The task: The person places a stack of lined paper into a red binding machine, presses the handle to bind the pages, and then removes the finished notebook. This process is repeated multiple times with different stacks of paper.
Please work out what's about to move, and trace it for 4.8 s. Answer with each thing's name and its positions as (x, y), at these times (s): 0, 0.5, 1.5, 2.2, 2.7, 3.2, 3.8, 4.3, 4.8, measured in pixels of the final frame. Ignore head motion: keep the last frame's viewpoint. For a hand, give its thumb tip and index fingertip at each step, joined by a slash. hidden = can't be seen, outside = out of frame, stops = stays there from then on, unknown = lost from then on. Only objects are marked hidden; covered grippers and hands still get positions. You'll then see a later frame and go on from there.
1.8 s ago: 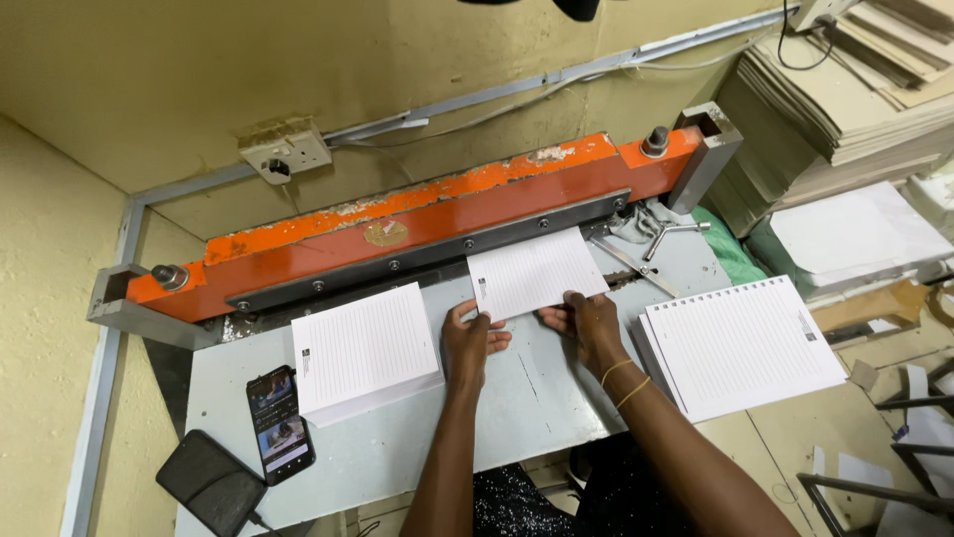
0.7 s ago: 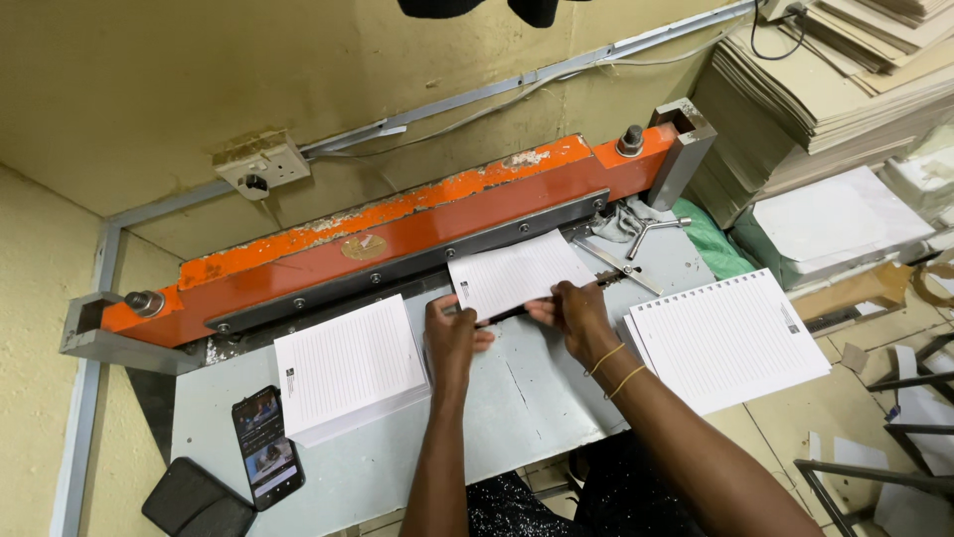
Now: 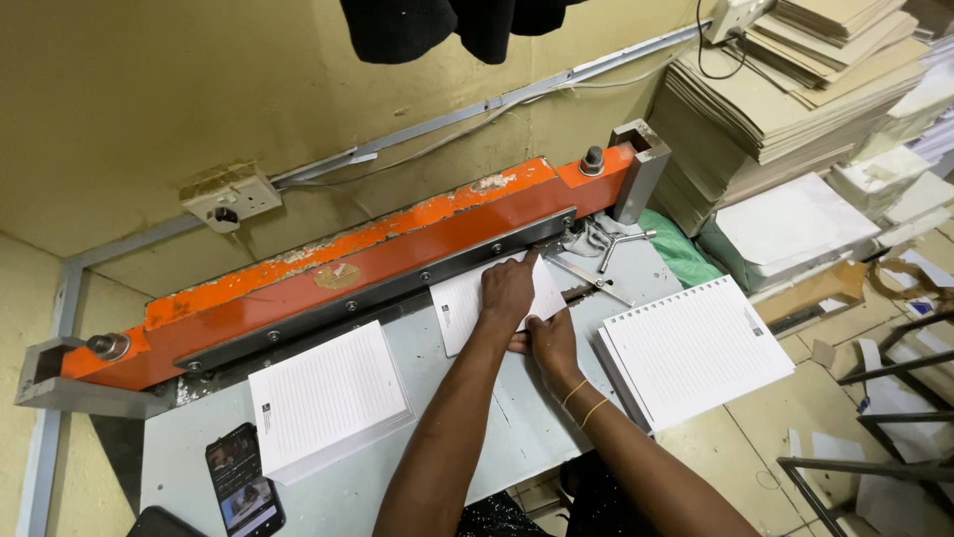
bunch of lined sheets: (492, 298) (499, 294) (493, 293) (502, 300) (680, 344) (662, 361) stops
bunch of lined sheets: (326, 394) (326, 394) (326, 394) (326, 394) (326, 394) (313, 390) (462, 404) (500, 416) (496, 353)
left hand: (525, 279)/(539, 258) (443, 353)/(443, 350) (449, 340)/(440, 324) (450, 369)/(437, 352) (344, 437)/(344, 432) (333, 433)/(333, 428) (385, 449)/(402, 431) (440, 448)/(444, 441) (452, 365)/(441, 365)
right hand: (530, 324)/(541, 315) (536, 317)/(546, 310) (531, 314)/(540, 306) (553, 319)/(555, 316) (694, 451)/(682, 374) (375, 356)/(381, 378) (517, 408)/(510, 388) (548, 418)/(546, 411) (543, 399)/(536, 409)

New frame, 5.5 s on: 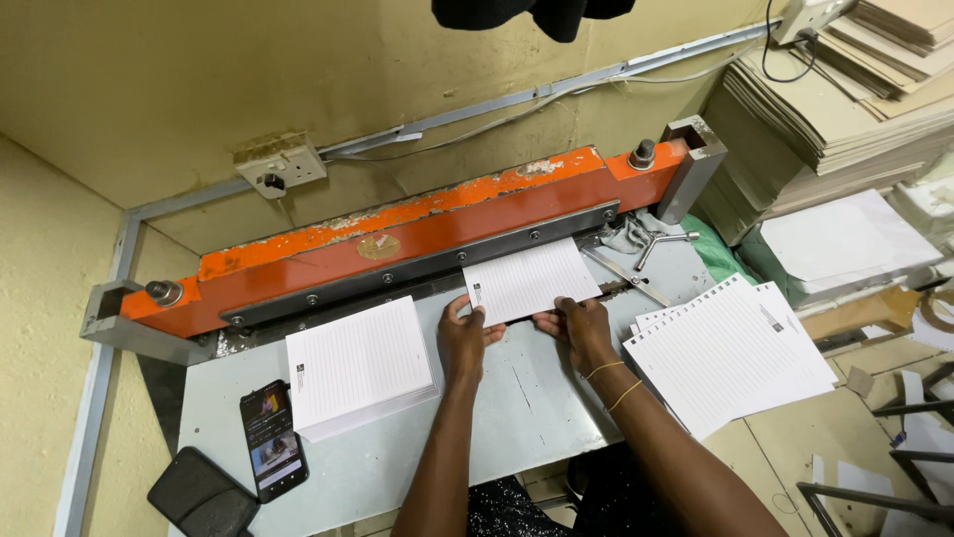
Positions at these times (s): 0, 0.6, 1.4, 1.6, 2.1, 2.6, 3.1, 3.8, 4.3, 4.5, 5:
bunch of lined sheets: (531, 280) (532, 282) (674, 278) (751, 306) (727, 344) stops
bunch of lined sheets: (358, 361) (358, 361) (358, 361) (358, 361) (357, 359) (468, 410) (525, 405) (535, 303) (535, 283) stops
left hand: (480, 318)/(470, 307) (491, 374)/(485, 357) (385, 404)/(383, 400) (386, 403)/(386, 400) (369, 409)/(371, 406) (398, 428)/(410, 410) (467, 426)/(466, 415) (484, 323)/(476, 322) (486, 325)/(474, 312) stops
right hand: (562, 309)/(560, 312) (562, 308)/(576, 312) (705, 323)/(712, 353) (761, 388)/(743, 359) (448, 359)/(439, 380) (525, 407)/(538, 416) (571, 417)/(570, 409) (572, 343)/(564, 344) (568, 309)/(568, 311) stops

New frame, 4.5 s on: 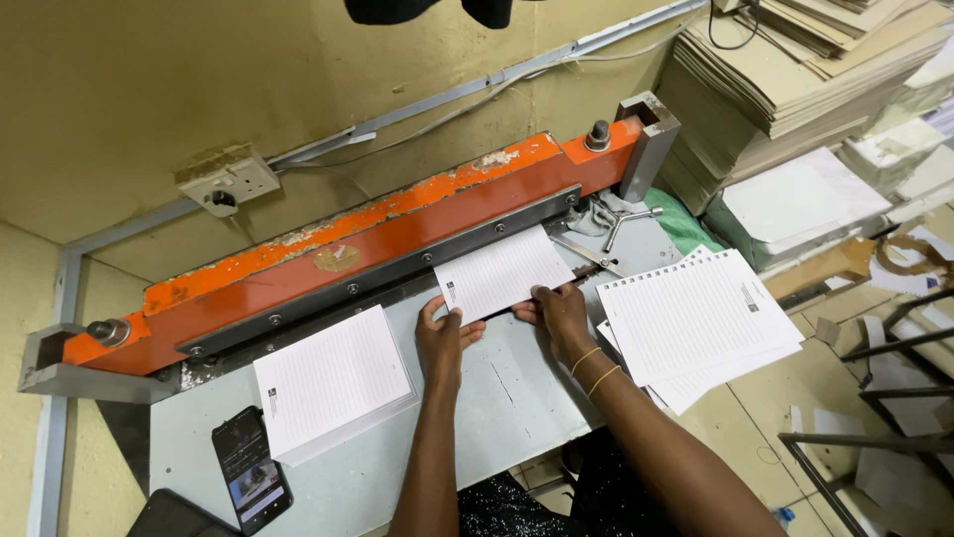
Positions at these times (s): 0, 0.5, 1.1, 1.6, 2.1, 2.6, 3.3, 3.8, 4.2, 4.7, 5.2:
bunch of lined sheets: (504, 274) (501, 275) (625, 263) (705, 312) stops
bunch of lined sheets: (331, 380) (331, 380) (331, 380) (331, 380) (331, 380) (318, 373) (426, 409) (481, 412) (500, 384) (498, 283) (497, 274)
left hand: (457, 320)/(445, 307) (456, 323)/(443, 306) (493, 387)/(497, 377) (363, 424)/(361, 416) (357, 419)/(360, 411) (355, 417)/(353, 410) (357, 436)/(365, 417) (427, 440)/(429, 424) (451, 392)/(442, 376) (454, 338)/(444, 330) (450, 319)/(442, 309)
right hand: (537, 297)/(540, 296) (536, 295)/(540, 295) (649, 310)/(652, 332) (688, 400)/(682, 349) (455, 390)/(445, 383) (415, 365)/(410, 375) (500, 388)/(499, 388) (532, 409)/(532, 401) (570, 420)/(562, 423) (531, 311)/(530, 314) (530, 294)/(532, 296)

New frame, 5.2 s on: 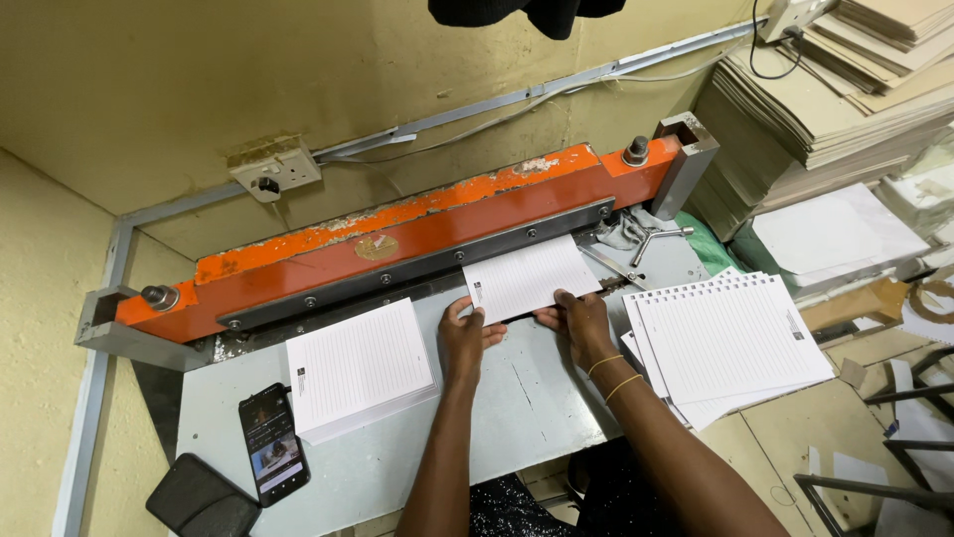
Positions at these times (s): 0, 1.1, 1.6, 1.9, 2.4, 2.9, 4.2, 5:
bunch of lined sheets: (531, 279) (588, 285) (736, 336) (718, 353) stops
bunch of lined sheets: (358, 364) (358, 364) (358, 364) (353, 356) (409, 386) (529, 408) (531, 283) (532, 282)
left hand: (480, 319)/(472, 309) (450, 363)/(449, 345) (388, 399)/(389, 399) (381, 395)/(379, 393) (316, 464)/(334, 445) (463, 437)/(466, 424) (485, 329)/(472, 317) (486, 324)/(472, 306)
right hand: (560, 302)/(561, 305) (627, 309)/(627, 322) (738, 417)/(730, 377) (523, 373)/(509, 369) (439, 391)/(436, 369) (570, 420)/(578, 436) (556, 312)/(555, 315) (566, 302)/(566, 303)

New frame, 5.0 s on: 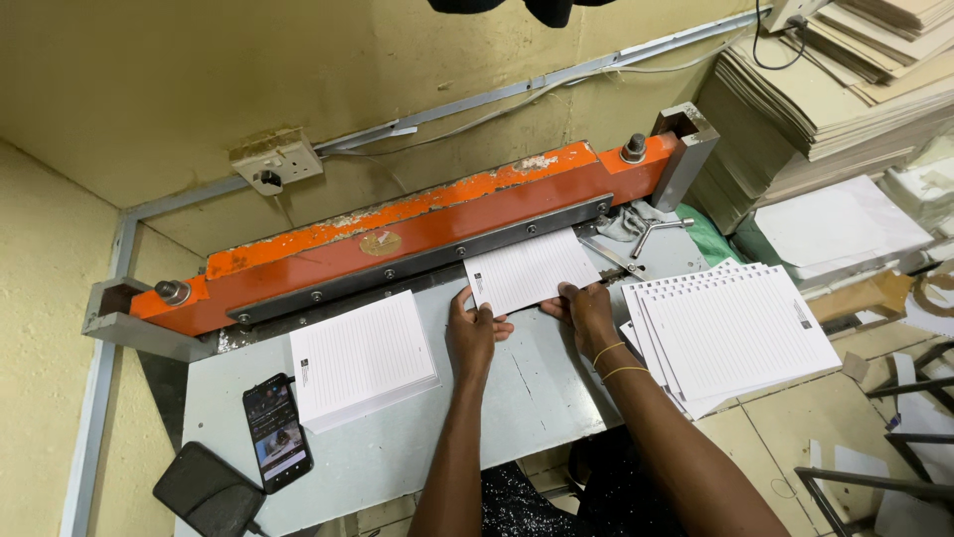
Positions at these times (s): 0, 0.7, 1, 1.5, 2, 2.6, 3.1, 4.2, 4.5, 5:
bunch of lined sheets: (531, 273) (702, 247) (739, 326) (730, 328) stops
bunch of lined sheets: (361, 355) (361, 355) (361, 355) (343, 352) (435, 386) (518, 387) (520, 327) (526, 271) stops
left hand: (485, 315)/(471, 298) (405, 385)/(401, 373) (389, 394)/(387, 390) (374, 386)/(373, 382) (360, 417)/(386, 387) (467, 409)/(460, 393) (480, 335)/(466, 341) (477, 310)/(466, 298) (493, 380)/(485, 363) (392, 411)/(389, 396)
right hand: (564, 293)/(565, 294) (732, 312)/(731, 337) (738, 418)/(718, 364) (416, 321)/(418, 344) (473, 374)/(482, 365) (561, 394)/(561, 389) (568, 371)/(562, 385) (559, 296)/(561, 297) stops

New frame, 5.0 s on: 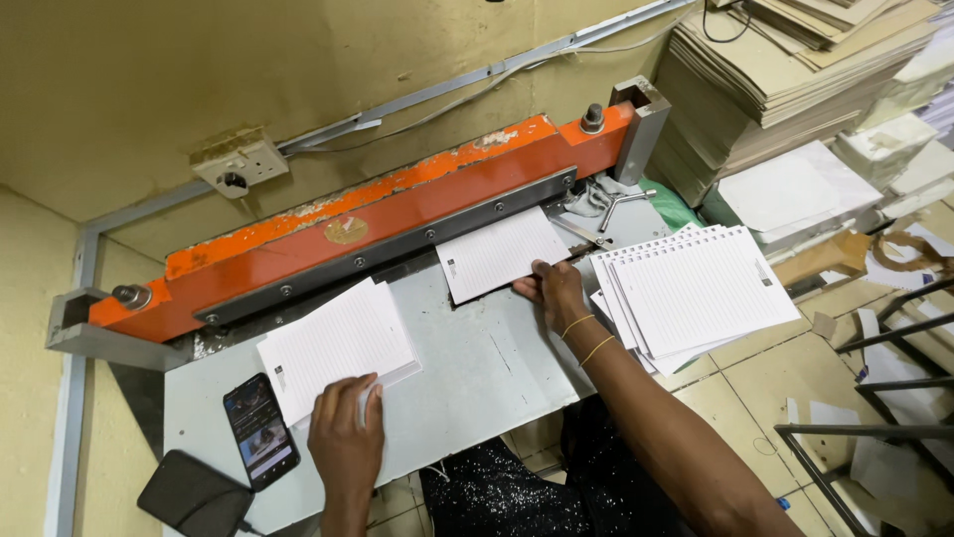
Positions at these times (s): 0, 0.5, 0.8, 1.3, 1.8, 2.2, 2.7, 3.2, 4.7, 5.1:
bunch of lined sheets: (502, 255) (758, 241) (719, 289) stops
bunch of lined sheets: (331, 346) (331, 346) (331, 346) (331, 346) (329, 348) (323, 343) (475, 367) (503, 370) (505, 254) (502, 253)
left hand: (379, 401)/(375, 387) (374, 388)/(367, 380) (375, 389)/(368, 380) (374, 395)/(371, 383) (371, 388)/(368, 381) (344, 406)/(340, 393) (415, 404)/(418, 377) (450, 396)/(446, 381) (460, 297)/(448, 287) (458, 297)/(443, 280)
right hand: (535, 270)/(540, 275) (765, 323)/(743, 303) (695, 361)/(686, 327) (448, 361)/(431, 358) (399, 323)/(401, 347) (354, 329)/(357, 314) (527, 367)/(528, 344) (546, 376)/(552, 370) (543, 274)/(542, 278) (540, 273)/(540, 277)

